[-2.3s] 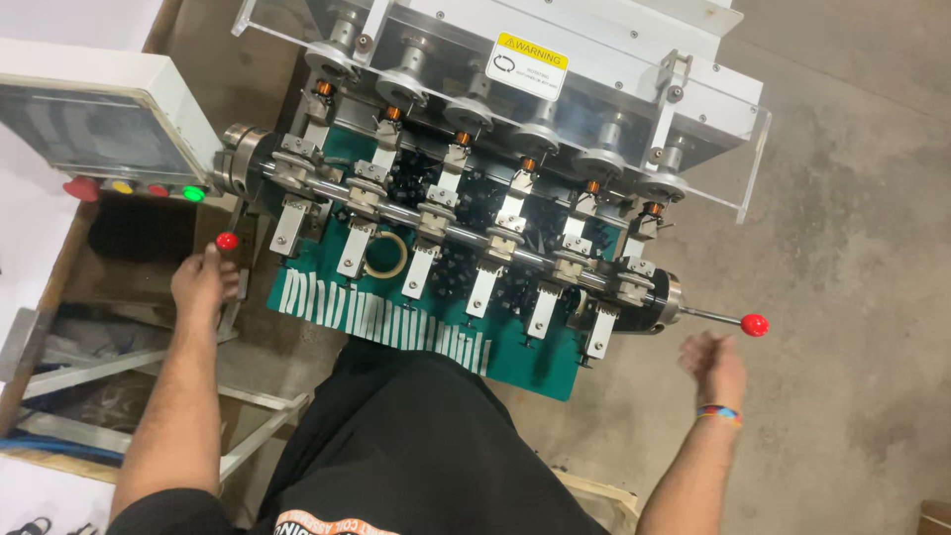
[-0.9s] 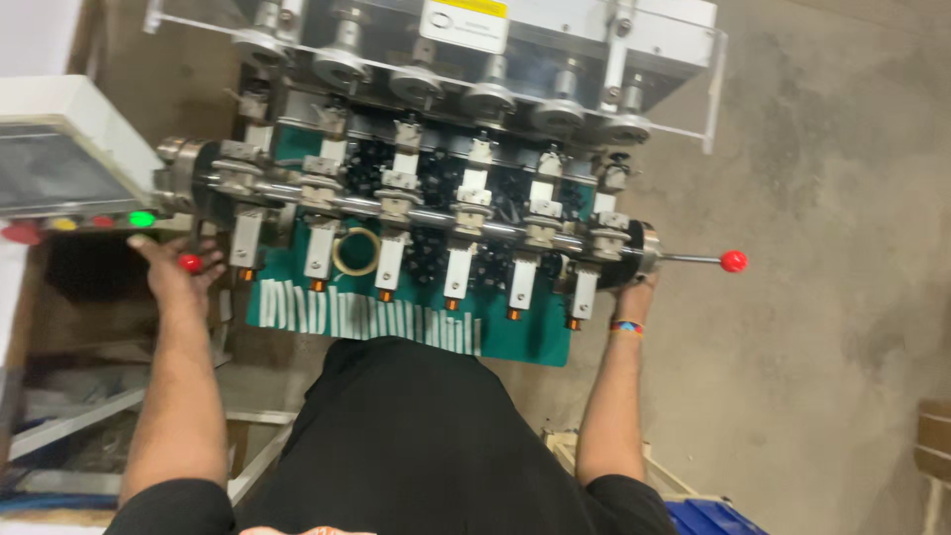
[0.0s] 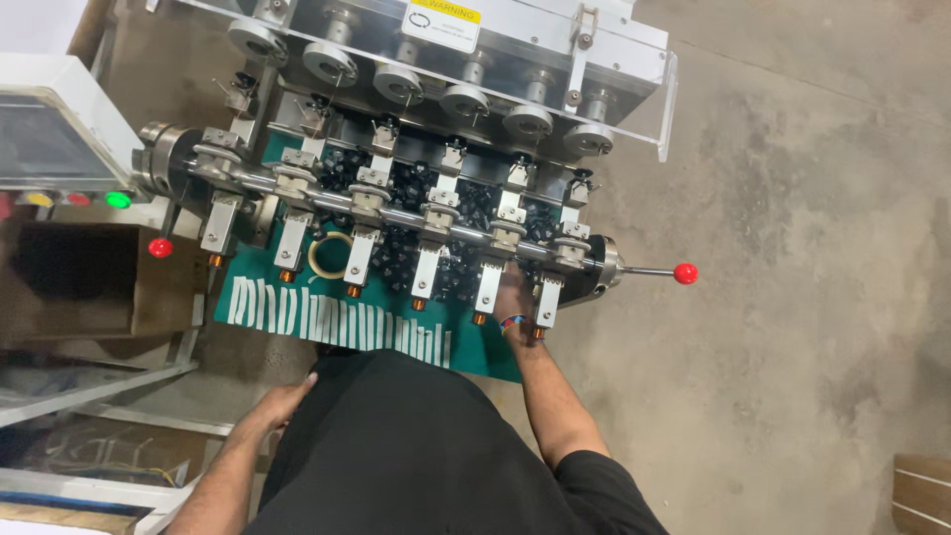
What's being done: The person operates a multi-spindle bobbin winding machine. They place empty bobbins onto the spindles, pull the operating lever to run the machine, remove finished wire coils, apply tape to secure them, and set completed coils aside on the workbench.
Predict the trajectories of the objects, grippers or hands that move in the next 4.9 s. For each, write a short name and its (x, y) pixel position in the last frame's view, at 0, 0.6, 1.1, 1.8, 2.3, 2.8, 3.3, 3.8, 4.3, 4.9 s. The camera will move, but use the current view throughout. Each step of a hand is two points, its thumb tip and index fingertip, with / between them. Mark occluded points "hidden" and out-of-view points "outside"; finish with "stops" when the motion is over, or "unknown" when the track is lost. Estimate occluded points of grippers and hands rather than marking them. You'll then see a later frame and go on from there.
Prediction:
black-handled scissors: hidden hidden hidden (440, 330) (410, 327) (355, 338) (348, 350) (405, 370) (693, 264) (619, 247)
left hand: (318, 374)/(315, 398) (323, 382)/(321, 369) (407, 350)/(415, 332) outside outside/(420, 532) (39, 461)/(40, 453) (276, 363)/(284, 351) (345, 315)/(347, 315) (569, 227)/(565, 224) (591, 211)/(575, 212)
right hand: (491, 277)/(497, 266) (495, 278)/(514, 260) (501, 279)/(515, 270) (445, 350)/(455, 332) (413, 344)/(424, 330) (362, 359)/(374, 341) (347, 372)/(368, 348) (412, 386)/(420, 362) (678, 302)/(710, 249) (623, 264)/(629, 229)

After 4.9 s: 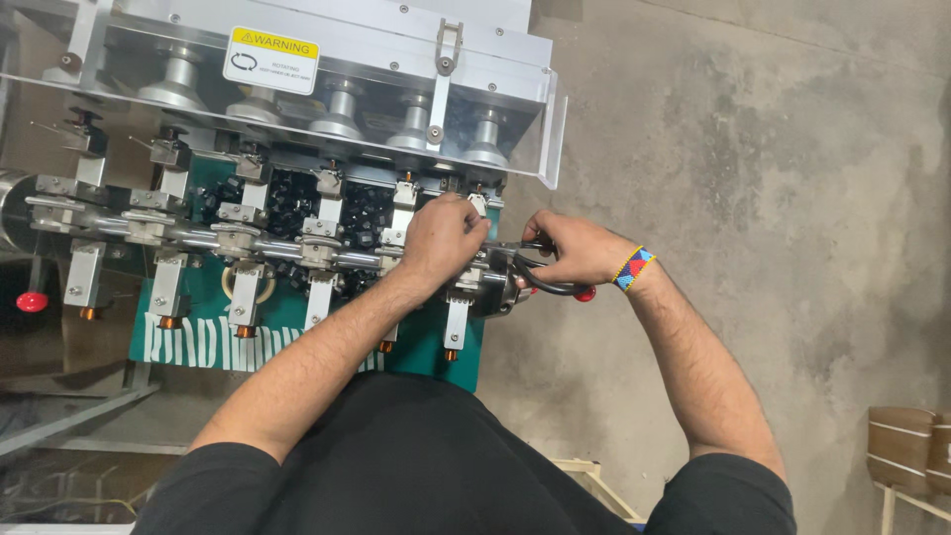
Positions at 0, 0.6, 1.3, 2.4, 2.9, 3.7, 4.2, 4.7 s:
black-handled scissors: (522, 262) (520, 267) (445, 245) (287, 228) (271, 232) (164, 218) (141, 275) (114, 259)
left hand: (490, 224)/(475, 226) (456, 217)/(439, 219) (382, 201)/(363, 202) (264, 179)/(250, 183) (212, 173)/(200, 180) (135, 154)/(127, 158) (134, 148)/(128, 142) (124, 162)/(121, 160)
right hand: (523, 282)/(534, 239) (521, 300)/(536, 246) (449, 283)/(466, 229) (299, 253)/(309, 198) (275, 263)/(290, 208) (177, 245)/(179, 199) (150, 300)/(156, 255) (119, 286)/(135, 234)

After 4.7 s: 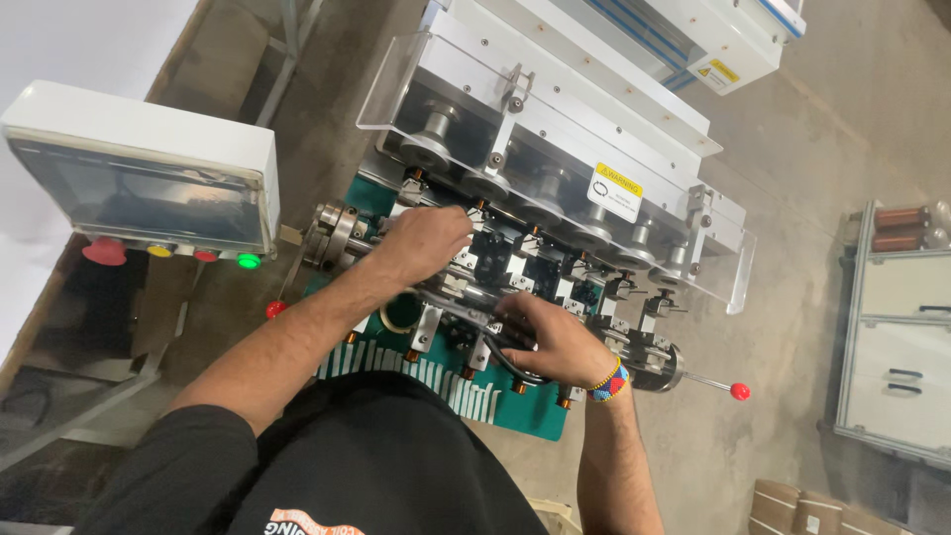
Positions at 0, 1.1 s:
black-handled scissors: (489, 325) (495, 411)
left hand: (466, 236)/(458, 232) (400, 199)/(389, 202)
right hand: (504, 352)/(504, 308) (490, 416)/(486, 390)

